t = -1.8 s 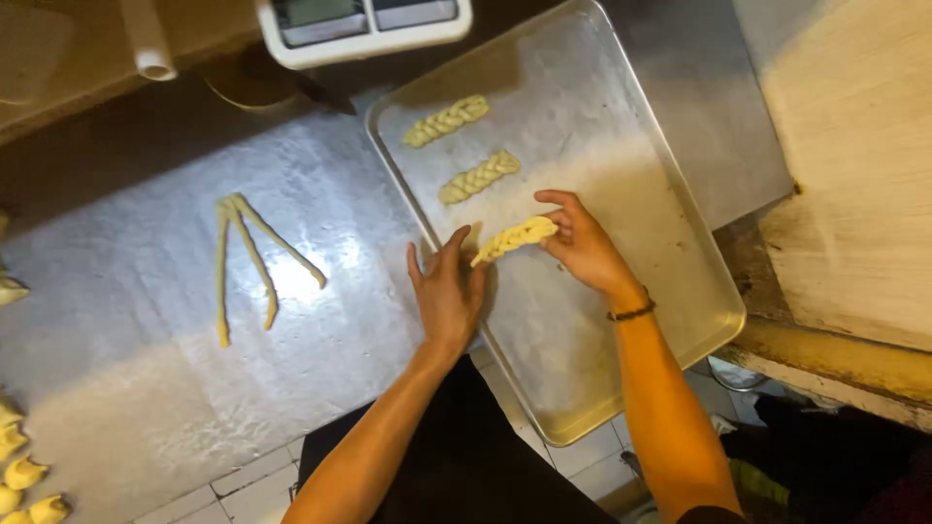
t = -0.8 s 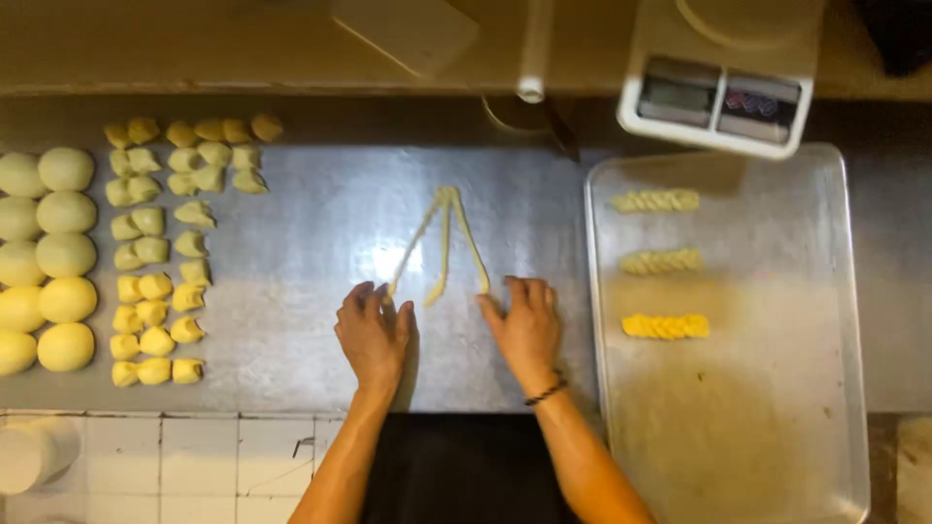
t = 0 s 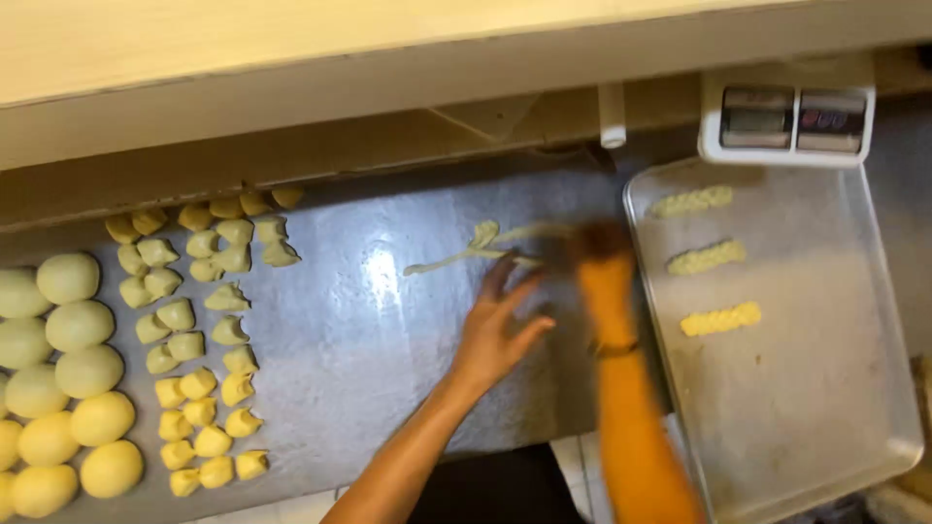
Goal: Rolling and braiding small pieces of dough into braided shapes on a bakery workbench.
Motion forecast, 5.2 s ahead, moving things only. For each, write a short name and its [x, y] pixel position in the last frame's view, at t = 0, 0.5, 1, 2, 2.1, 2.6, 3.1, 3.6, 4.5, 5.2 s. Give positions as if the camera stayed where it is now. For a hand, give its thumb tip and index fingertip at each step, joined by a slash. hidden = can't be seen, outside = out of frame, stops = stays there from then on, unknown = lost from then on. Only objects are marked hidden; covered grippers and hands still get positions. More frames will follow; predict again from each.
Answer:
three-strand dough braid: [485, 245] [478, 248] [490, 257] [476, 261] [476, 263] [477, 264] [473, 263] [470, 277] [477, 277] [488, 275]
left hand: [530, 310]/[521, 267] [446, 257]/[433, 241] [436, 272]/[427, 263] [449, 290]/[443, 273] [458, 301]/[454, 285] [456, 306]/[452, 291] [460, 301]/[458, 301] [468, 339]/[462, 332] [472, 315]/[471, 320] [476, 311]/[464, 300]
right hand: [566, 235]/[574, 238] [503, 276]/[527, 249] [468, 300]/[474, 285] [475, 305]/[479, 302] [499, 300]/[504, 291] [477, 328]/[466, 315] [494, 303]/[498, 296] [482, 337]/[464, 318] [546, 338]/[534, 322] [486, 268]/[492, 251]

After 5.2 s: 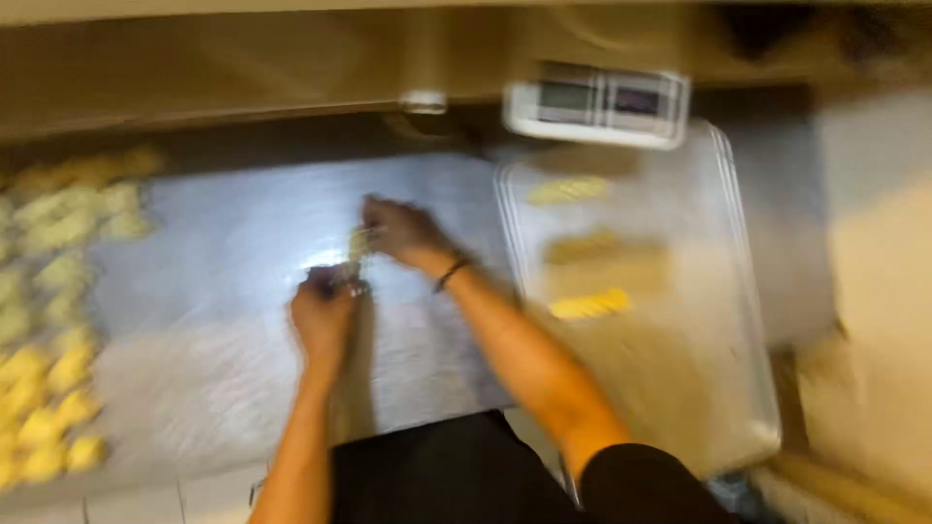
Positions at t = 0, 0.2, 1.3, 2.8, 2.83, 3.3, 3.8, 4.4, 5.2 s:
three-strand dough braid: [358, 250] [396, 287] [605, 363] stops
small dough piece: hidden hidden hidden hidden hidden hidden [314, 358] [319, 340] [110, 423]
left hand: [348, 288]/[338, 277] [385, 318]/[370, 286] [588, 390]/[592, 373] unknown
right hand: [362, 245]/[370, 230] [444, 286]/[438, 253] [646, 380]/[646, 346] [287, 342]/[313, 292] [292, 307]/[318, 257] [285, 273]/[296, 238] [372, 357]/[345, 345] [303, 333]/[296, 296] [110, 374]/[100, 372]

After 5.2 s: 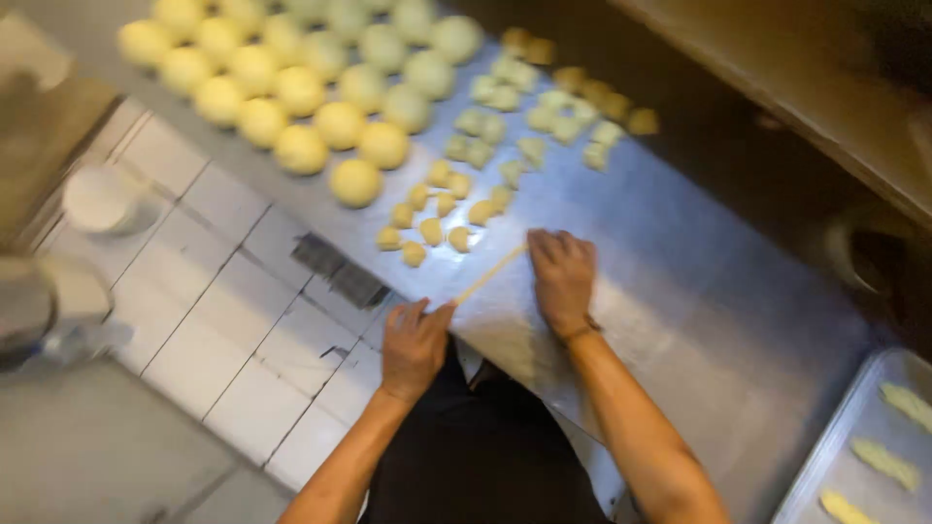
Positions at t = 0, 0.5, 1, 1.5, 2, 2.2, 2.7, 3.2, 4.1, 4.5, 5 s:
small dough piece: [414, 253] [406, 254] [508, 266] [603, 277] [608, 336] [594, 341] [615, 314] [537, 289] [542, 306] stops
small dough piece: [460, 239] [460, 239] [460, 239] [460, 239] [460, 239] [460, 239] [460, 239] [460, 239] [595, 328] [674, 354] [672, 339]
left hand: [448, 322]/[455, 301] [474, 386]/[476, 378] [475, 354]/[484, 336] [563, 320]/[583, 279] [590, 313]/[600, 288] [584, 367]/[602, 327] [575, 298]/[595, 272] [541, 361]/[550, 331] [517, 407]/[536, 378] [530, 392]/[552, 370] [640, 369]/[679, 340]
right hand: [534, 247]/[528, 240] [412, 277]/[395, 225] [588, 259]/[642, 234] [622, 223]/[668, 195] [637, 347]/[654, 319] [584, 363]/[607, 329] [662, 338]/[669, 318] [555, 250]/[552, 244] [594, 346]/[605, 315] [672, 309]/[737, 297] [708, 293]/[767, 281]

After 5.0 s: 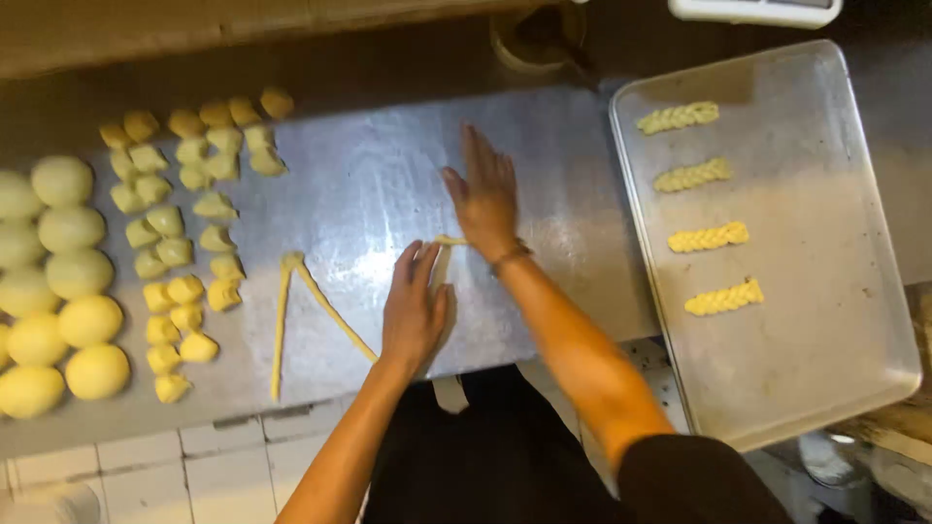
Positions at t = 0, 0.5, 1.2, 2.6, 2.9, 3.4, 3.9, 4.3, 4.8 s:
small dough piece: [463, 242] [476, 293] [479, 257] [316, 320] stops
small dough piece: [223, 294] [223, 294] [223, 294] [254, 318] [377, 319] [539, 320] [488, 261] [497, 279] [491, 248]
left hand: [441, 295]/[437, 249] [453, 283]/[443, 254] [429, 275]/[433, 242] [276, 375]/[257, 357] [392, 328]/[388, 315] [411, 318]/[403, 310] [455, 283]/[455, 262] [499, 294]/[482, 255] [451, 273]/[446, 235]
right hand: [446, 186]/[463, 141] [500, 276]/[500, 248] [523, 247]/[519, 228] [251, 311]/[229, 275] [497, 300]/[506, 274] [481, 310]/[463, 285] [520, 257]/[508, 239] [498, 289]/[487, 251] [530, 235]/[519, 207]

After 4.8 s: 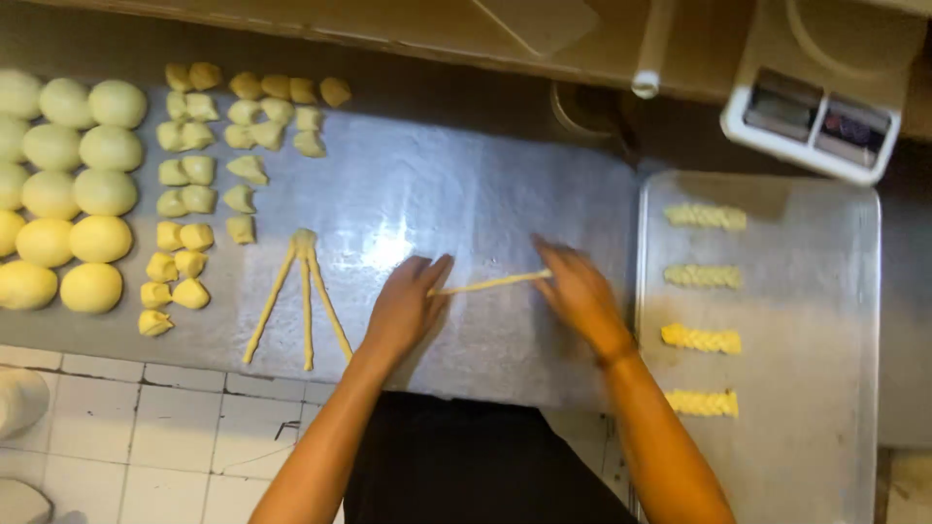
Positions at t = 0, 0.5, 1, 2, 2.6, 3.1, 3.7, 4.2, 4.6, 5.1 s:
small dough piece: [491, 282] [358, 215] [370, 232] stops
small dough piece: [335, 92] [335, 92] [339, 98] [498, 322] [498, 287] [498, 290] [443, 223] [425, 225] stops
small dough piece: [309, 144] [309, 144] [309, 144] [309, 144] [309, 144] [309, 144] [309, 144] [309, 144] [309, 152] [536, 323]
left hand: [446, 296]/[452, 258] [337, 279]/[333, 247] [313, 299]/[299, 257] [407, 313]/[396, 281] [457, 298]/[458, 282] [494, 288]/[494, 245] [443, 279]/[433, 248] [443, 318]/[440, 278] [398, 323]/[392, 290] [430, 333]/[422, 298]
right hand: [531, 284]/[529, 253] [378, 177]/[369, 177] [354, 122]/[375, 133] [443, 306]/[468, 258] [536, 303]/[545, 279] [494, 280]/[499, 243] [459, 185]/[455, 186] [392, 175]/[383, 170] [306, 172]/[285, 131] [513, 327]/[543, 285]

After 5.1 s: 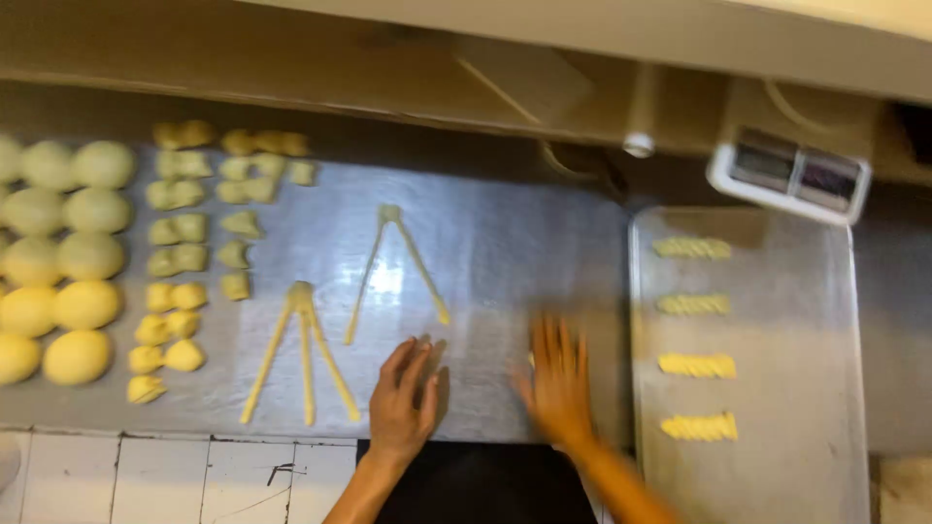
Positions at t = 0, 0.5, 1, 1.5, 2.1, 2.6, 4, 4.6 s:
small dough piece: [536, 360] [551, 349] [541, 338] [538, 354] [509, 306] [387, 285] [399, 284] [399, 284]
small dough piece: [303, 173] [303, 173] [303, 173] [303, 173] [303, 173] [303, 173] [530, 393] [539, 344]
left hand: [435, 381]/[426, 347] [480, 366]/[478, 337] [498, 334]/[507, 326] [532, 384]/[533, 340] [477, 340]/[475, 292] [407, 345]/[400, 315] [446, 379]/[440, 347] [495, 342]/[506, 332]
right hand: [515, 366]/[542, 323] [505, 316]/[529, 275] [599, 354]/[584, 334] [533, 385]/[544, 339] [542, 276]/[540, 276] [382, 234]/[368, 224] [485, 392]/[507, 342] [600, 356]/[586, 340]

